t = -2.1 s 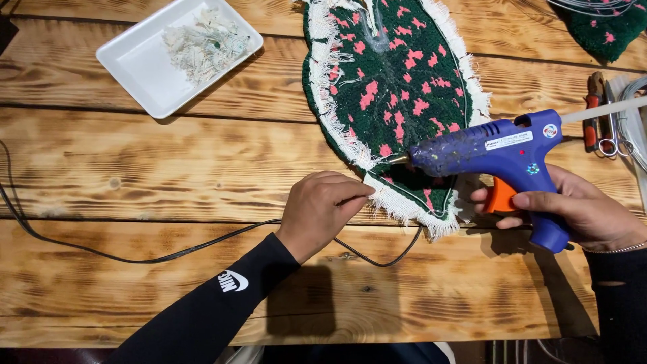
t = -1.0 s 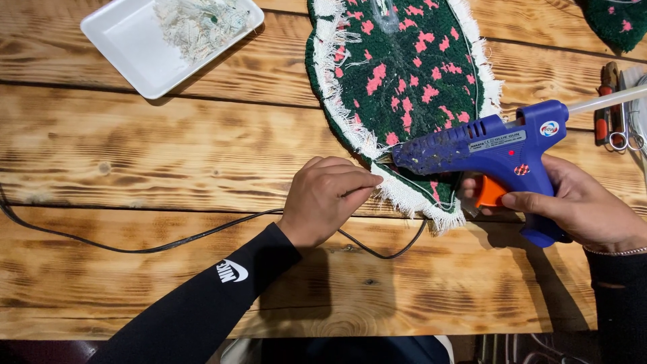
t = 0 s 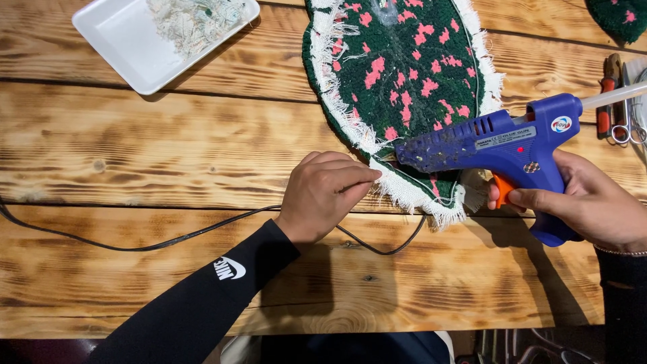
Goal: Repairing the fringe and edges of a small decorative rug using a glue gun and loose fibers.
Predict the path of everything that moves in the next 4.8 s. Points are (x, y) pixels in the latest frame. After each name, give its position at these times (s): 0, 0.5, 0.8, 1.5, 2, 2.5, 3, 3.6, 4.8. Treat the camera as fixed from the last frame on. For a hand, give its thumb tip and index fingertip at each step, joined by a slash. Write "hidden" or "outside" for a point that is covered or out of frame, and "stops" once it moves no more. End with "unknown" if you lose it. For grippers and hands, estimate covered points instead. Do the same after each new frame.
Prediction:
blue hot glue gun: (505, 147) (510, 149) (516, 150) (511, 142) (508, 140) (515, 145) (510, 149) (516, 159) (488, 153)
left hand: (368, 183)/(373, 177) (368, 182)/(373, 176) (368, 182)/(372, 175) (368, 182)/(372, 176) (369, 183)/(373, 177) (368, 178)/(373, 173) (369, 178)/(374, 167) (394, 154)/(388, 148) (324, 122)/(314, 115)
right hand: (515, 199)/(506, 176) (519, 203)/(507, 179) (523, 203)/(510, 181) (522, 197)/(509, 171) (519, 190)/(504, 169) (526, 199)/(510, 175) (528, 182)/(506, 178) (470, 163)/(470, 138) (379, 159)/(399, 160)

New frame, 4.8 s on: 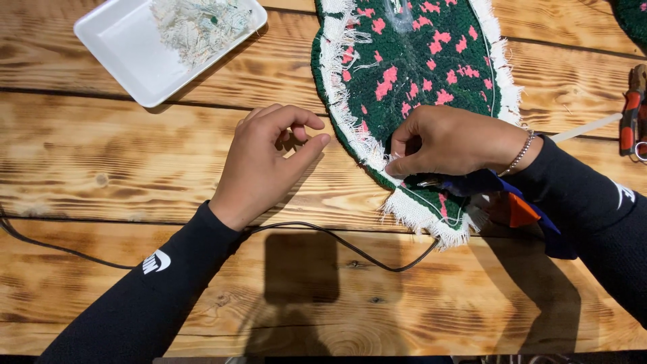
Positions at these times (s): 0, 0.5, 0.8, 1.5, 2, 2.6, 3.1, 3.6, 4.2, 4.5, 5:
left hand: (326, 140)/(316, 132) (315, 143)/(310, 137) (315, 144)/(310, 138) (317, 146)/(311, 140) stops

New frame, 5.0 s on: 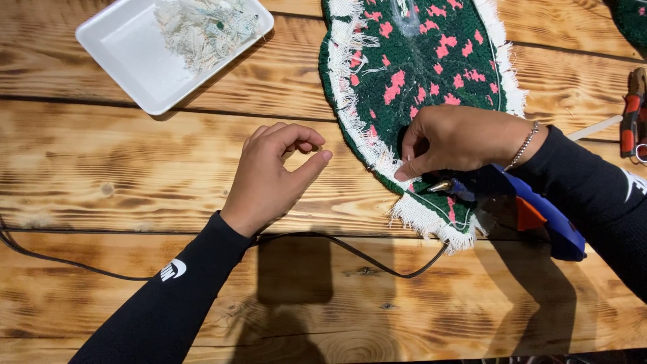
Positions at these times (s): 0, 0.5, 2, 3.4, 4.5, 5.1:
right hand: (394, 181)/(410, 171) (398, 185)/(412, 179) (399, 186)/(414, 171) (392, 176)/(417, 171) (385, 174)/(421, 172) (385, 171)/(418, 168)

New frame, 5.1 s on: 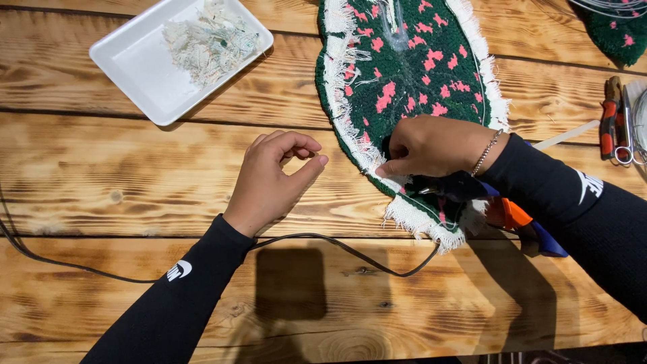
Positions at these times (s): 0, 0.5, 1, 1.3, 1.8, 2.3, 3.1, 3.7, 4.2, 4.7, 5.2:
left hand: (322, 160)/(315, 153) (338, 155)/(329, 147) (458, 137)/(455, 115) (452, 123)/(455, 107) (451, 117)/(453, 98) (447, 119)/(452, 92) (436, 98)/(420, 106) (461, 27)/(453, 28) (254, 25)/outside (238, 3)/outside outside
right hand: (378, 176)/(410, 172) (423, 144)/(405, 146) (461, 124)/(461, 139) (445, 126)/(444, 132) (446, 82)/(440, 110) (450, 109)/(437, 112) (486, 102)/(472, 102) (455, 107)/(445, 110) (298, 8)/(306, 25) outside outside

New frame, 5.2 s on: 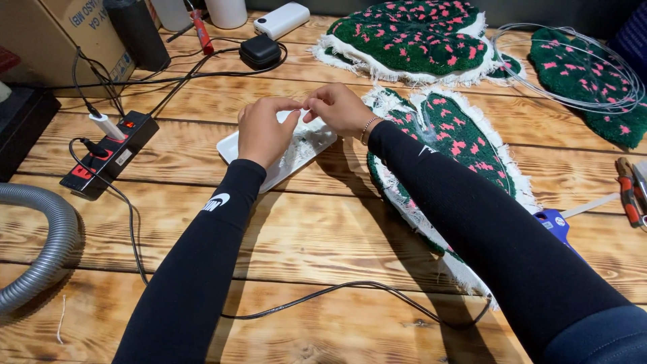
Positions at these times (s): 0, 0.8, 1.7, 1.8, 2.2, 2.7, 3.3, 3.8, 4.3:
blue hot glue gun: (551, 225) (551, 225) (551, 225) (551, 225) (525, 254) (541, 250) (538, 260) (530, 260) (533, 258)
left hand: (299, 113)/(299, 108) (286, 122)/(264, 137) (397, 195)/(380, 211) (404, 233)/(387, 238) (415, 281)/(411, 274) (412, 283)/(423, 278) stops
right hand: (311, 102)/(307, 110) (318, 110)/(322, 106) (565, 188)/(546, 181) (587, 216)/(578, 217) (547, 263)/(539, 270) (570, 271)/(548, 260) (554, 262)/(528, 275) (547, 262)/(523, 276) (554, 262)/(536, 278)

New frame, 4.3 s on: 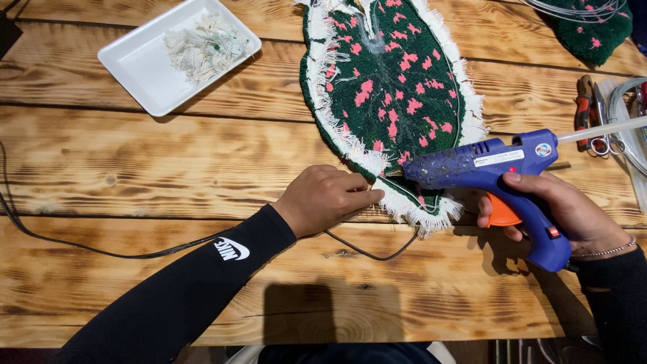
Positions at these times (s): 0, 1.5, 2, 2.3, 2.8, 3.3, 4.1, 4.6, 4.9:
blue hot glue gun: (492, 167) (507, 183) (510, 173) (510, 171) (510, 179) (520, 165) (515, 169) (507, 161) (500, 161)
right hand: (508, 176)/(487, 194) (511, 198)/(502, 211) (515, 187)/(502, 201) (515, 183)/(501, 195) (516, 193)/(504, 205) (528, 178)/(503, 184) (529, 181)/(504, 195) (520, 172)/(493, 186) (511, 171)/(487, 184)

